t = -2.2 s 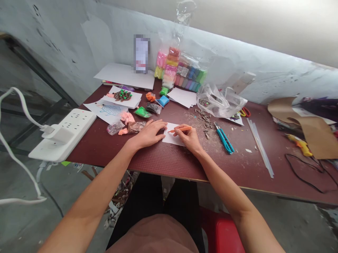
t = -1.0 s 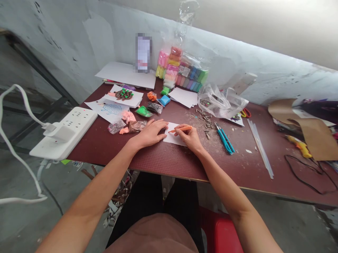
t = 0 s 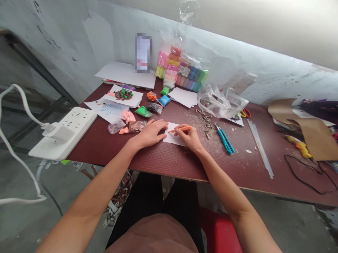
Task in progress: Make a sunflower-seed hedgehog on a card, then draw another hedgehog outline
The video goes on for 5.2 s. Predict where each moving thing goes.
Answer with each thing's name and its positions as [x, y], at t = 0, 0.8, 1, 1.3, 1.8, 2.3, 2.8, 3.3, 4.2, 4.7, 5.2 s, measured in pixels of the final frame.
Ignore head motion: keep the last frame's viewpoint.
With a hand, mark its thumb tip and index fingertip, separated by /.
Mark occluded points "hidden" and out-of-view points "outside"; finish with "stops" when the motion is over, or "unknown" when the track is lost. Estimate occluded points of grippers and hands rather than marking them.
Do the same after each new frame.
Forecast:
orange marker pen: [180, 129] [181, 129] [182, 130] [182, 130] [183, 130] [184, 129] [185, 129] stops
right hand: [174, 128]/[174, 131] [175, 127]/[176, 132] [175, 128]/[176, 132] [176, 128]/[176, 131] [177, 127]/[178, 131] [178, 127]/[179, 130] [179, 126]/[180, 130] stops

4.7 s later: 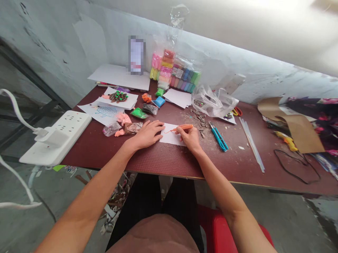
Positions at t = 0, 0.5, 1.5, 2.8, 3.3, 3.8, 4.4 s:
orange marker pen: [182, 129] [183, 128] [187, 128] [197, 133] [198, 135] [199, 136] [181, 134]
right hand: [176, 126]/[176, 130] [177, 126]/[177, 130] [181, 126]/[180, 131] [190, 130]/[190, 135] [192, 132]/[191, 136] [193, 135]/[192, 139] [174, 132]/[174, 134]

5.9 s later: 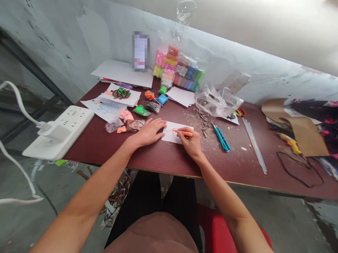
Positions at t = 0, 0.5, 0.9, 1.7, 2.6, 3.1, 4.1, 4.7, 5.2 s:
orange marker pen: [183, 133] [183, 134] [183, 133] [184, 134] [196, 138] [201, 136] [202, 136] [203, 136] [205, 135]
right hand: [176, 130]/[175, 132] [176, 133]/[176, 134] [176, 130]/[175, 131] [177, 133]/[177, 135] [190, 137]/[189, 140] [195, 136]/[194, 138] [197, 136]/[196, 139] [198, 136]/[196, 139] [200, 135]/[200, 139]

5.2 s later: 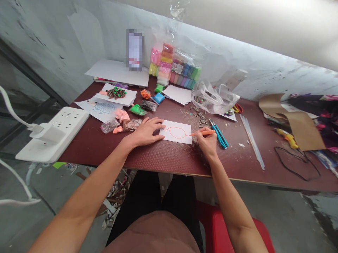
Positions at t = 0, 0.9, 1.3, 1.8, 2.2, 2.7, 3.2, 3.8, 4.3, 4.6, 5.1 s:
orange marker pen: [202, 133] [188, 135] [186, 136] [185, 137] [185, 137] [185, 137] [186, 136] [196, 137] stops
right hand: [197, 133]/[197, 137] [182, 133]/[181, 139] [180, 135]/[180, 139] [178, 135]/[178, 138] [179, 135]/[179, 139] [179, 135]/[178, 139] [180, 135]/[179, 139] [190, 135]/[188, 140] stops

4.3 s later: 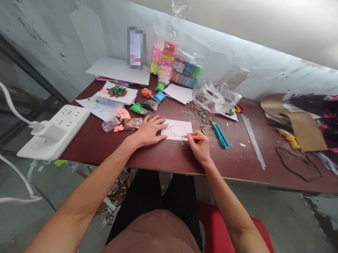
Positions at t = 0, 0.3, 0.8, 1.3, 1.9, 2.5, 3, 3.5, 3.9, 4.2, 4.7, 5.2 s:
orange marker pen: [194, 137] [194, 137] [196, 137] [200, 137] [186, 131] [182, 130] [179, 130] stops
right hand: [187, 135]/[186, 139] [188, 135]/[186, 140] [189, 134]/[188, 140] [194, 134]/[193, 140] [179, 130]/[178, 133] [175, 128]/[174, 130] [170, 128]/[170, 130] stops

